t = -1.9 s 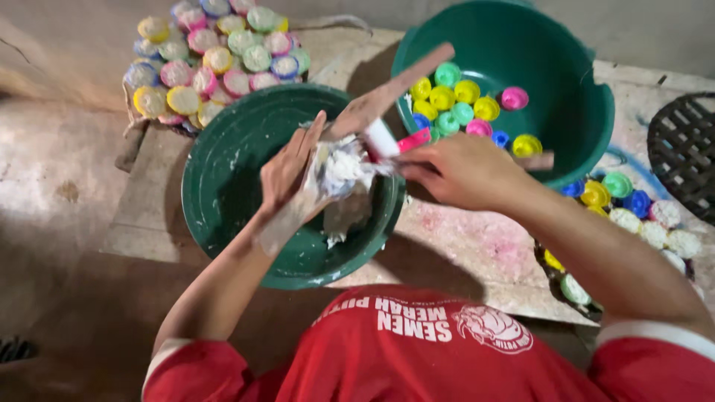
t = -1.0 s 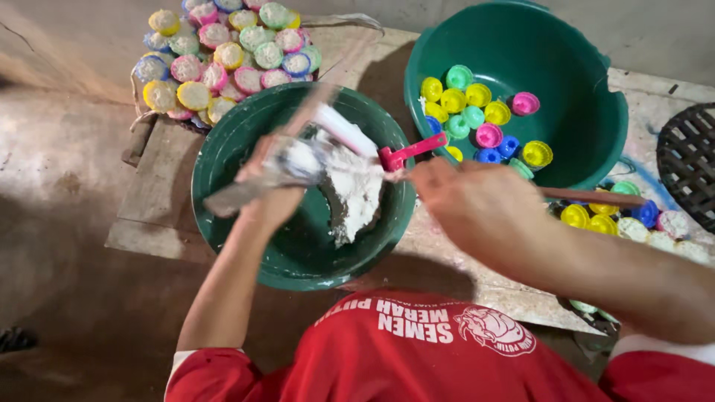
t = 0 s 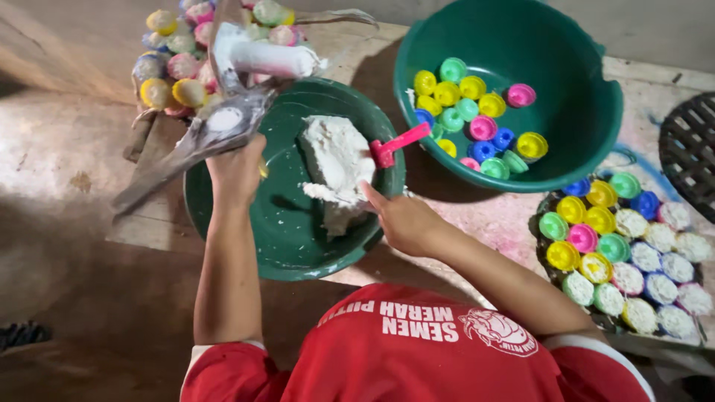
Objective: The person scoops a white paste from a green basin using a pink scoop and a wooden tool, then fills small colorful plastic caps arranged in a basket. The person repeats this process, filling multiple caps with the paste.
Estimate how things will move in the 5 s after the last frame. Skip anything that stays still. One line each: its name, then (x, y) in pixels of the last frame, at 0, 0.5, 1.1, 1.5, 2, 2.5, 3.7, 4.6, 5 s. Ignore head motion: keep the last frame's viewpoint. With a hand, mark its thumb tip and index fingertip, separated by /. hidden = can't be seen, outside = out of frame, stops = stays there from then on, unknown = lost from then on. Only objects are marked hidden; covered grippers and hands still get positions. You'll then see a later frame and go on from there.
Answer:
wooden dough press with white plunger and brass barrel: (235, 100) (541, 239) outside (696, 263) (679, 249) (680, 243) outside (693, 227) (680, 224)
wooden spatula: (357, 201) (350, 168) stops
left hand: (266, 137)/(256, 118) (498, 279)/(506, 252) (696, 289)/(697, 275) (687, 165)/outside (627, 174)/(642, 177) (620, 170)/(637, 176) (590, 249)/(620, 234) (626, 149)/(648, 165) (624, 160)/(628, 169)
right hand: (380, 217)/(362, 179) (672, 239)/(686, 151) outside outside/(704, 306) outside/(704, 326) outside/(706, 319) outside outside outside

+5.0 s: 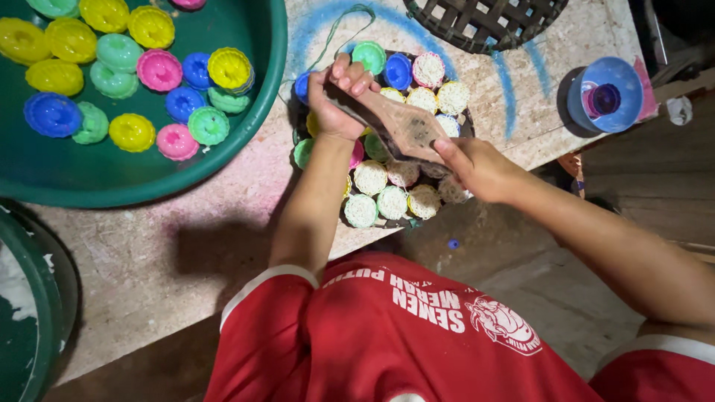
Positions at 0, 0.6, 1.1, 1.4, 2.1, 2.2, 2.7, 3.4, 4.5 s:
wooden dough press with white plunger and brass barrel: (402, 128) (402, 121) (407, 114) (410, 104) (407, 181) (433, 264) outside outside outside
pink plastic scoop: outside outside outside outside outside outside outside outside (4, 324)
left hand: (326, 68)/(335, 78) (328, 58)/(336, 68) (331, 44)/(340, 55) (339, 47)/(370, 71) (448, 228)/(457, 197) (541, 302)/(534, 287) outside/(384, 386) outside outside
right hand: (439, 142)/(449, 172) (438, 133)/(444, 159) (441, 127)/(449, 156) (450, 122)/(453, 156) (474, 233)/(475, 186) (494, 294)/(518, 215) outside/(532, 400) outside outside

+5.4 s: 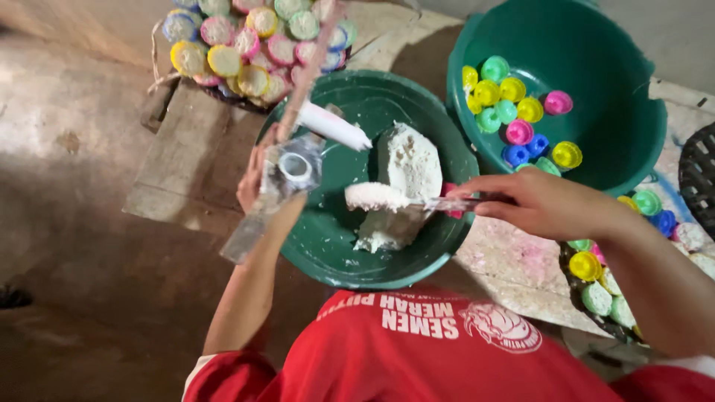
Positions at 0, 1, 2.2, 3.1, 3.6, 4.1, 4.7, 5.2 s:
wooden dough press with white plunger and brass barrel: (296, 145) (371, 168) (369, 152) (364, 162) (329, 125) (335, 117) (405, 157) (484, 251)
wooden spatula: (436, 203) (471, 180) (459, 183) (521, 165) (429, 160) (404, 148) (433, 192) (433, 192)
left hand: (313, 161)/(296, 138) (372, 183)/(376, 153) (383, 181)/(369, 113) (366, 179)/(379, 152) (347, 133)/(321, 97) (351, 142)/(326, 99) (377, 213)/(397, 195) (457, 261)/(472, 225)
right hand: (476, 216)/(448, 199) (436, 199)/(428, 183) (417, 187)/(406, 161) (479, 194)/(456, 174) (451, 182)/(429, 138) (412, 179)/(406, 148) (477, 175)/(486, 114) (563, 288)/(603, 269)

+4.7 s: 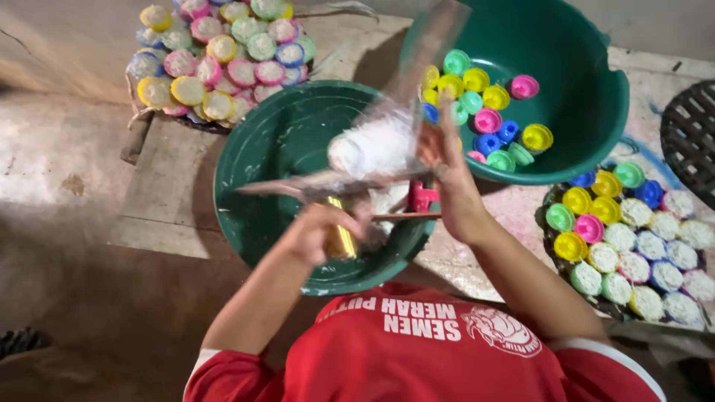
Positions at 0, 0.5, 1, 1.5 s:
wooden dough press with white plunger and brass barrel: (363, 168) (450, 252) (494, 214) (437, 221)
left hand: (347, 226)/(366, 204) (433, 263)/(445, 224) (453, 213)/(458, 194) (453, 248)/(454, 243)
right hand: (429, 178)/(431, 116) (520, 284)/(545, 263) (673, 274)/(668, 200) (703, 305)/(714, 300)

